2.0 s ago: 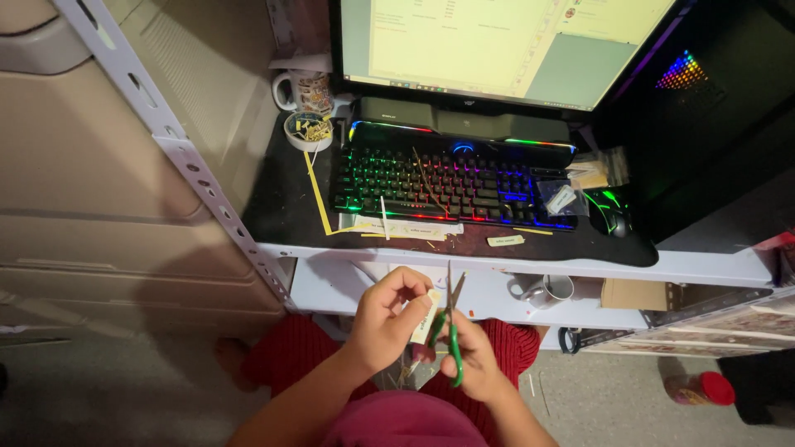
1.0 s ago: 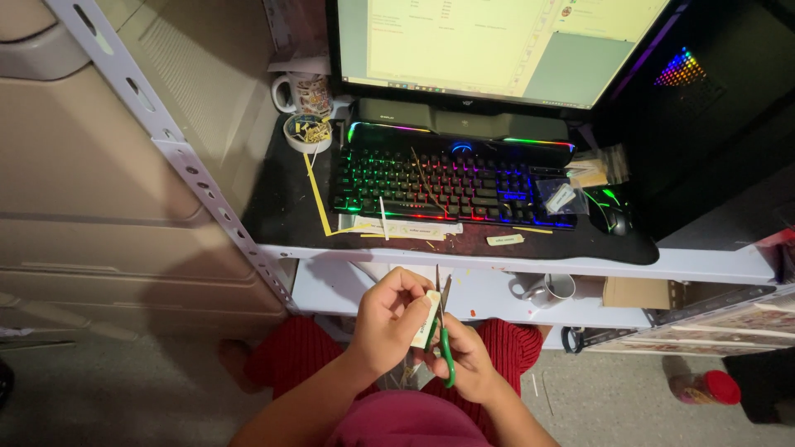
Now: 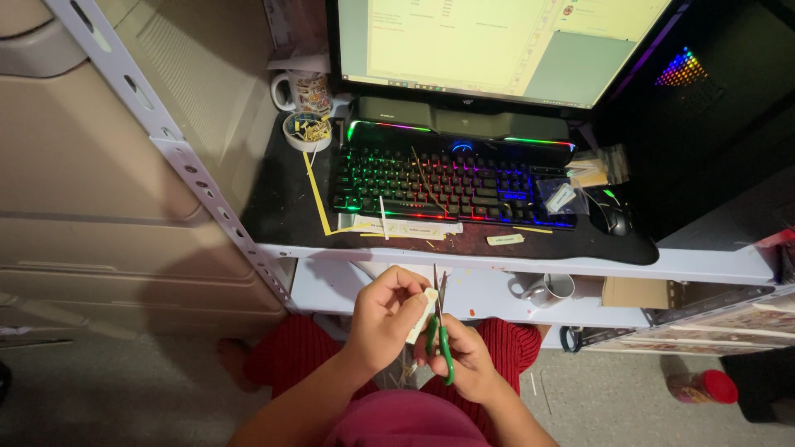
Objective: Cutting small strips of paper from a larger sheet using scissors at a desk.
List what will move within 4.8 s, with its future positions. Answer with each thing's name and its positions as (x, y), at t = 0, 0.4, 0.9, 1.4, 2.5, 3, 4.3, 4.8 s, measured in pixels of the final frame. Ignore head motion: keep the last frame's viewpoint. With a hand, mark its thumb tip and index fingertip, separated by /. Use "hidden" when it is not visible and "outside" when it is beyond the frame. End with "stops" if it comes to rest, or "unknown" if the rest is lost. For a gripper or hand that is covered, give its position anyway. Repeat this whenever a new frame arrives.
green-handled scissors: (439, 322) (438, 322) (436, 323) (435, 324) (440, 317) (430, 335) (286, 209) (295, 203)
small pale yellow paper label: (422, 315) (421, 312) (421, 305) (421, 299) (419, 280) hidden hidden (291, 201)
left hand: (421, 298)/(418, 301) (421, 297)/(415, 303) (418, 295)/(415, 300) (415, 292)/(413, 297) (413, 278)/(415, 278) (436, 313)/(434, 321) (276, 193)/(279, 191) (288, 189)/(293, 190)
right hand: (435, 363)/(427, 347) (435, 364)/(417, 333) (431, 361)/(416, 333) (430, 363)/(415, 335) (432, 350)/(422, 319) (416, 359)/(415, 328) (588, 213)/(602, 191) (588, 209)/(607, 189)

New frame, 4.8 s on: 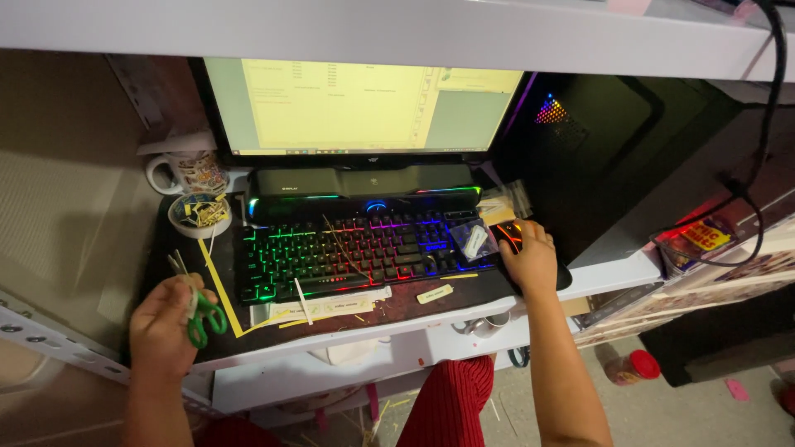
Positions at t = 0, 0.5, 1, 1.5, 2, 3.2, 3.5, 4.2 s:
left hand: (185, 289)/(191, 289) (192, 286)/(204, 285) stops

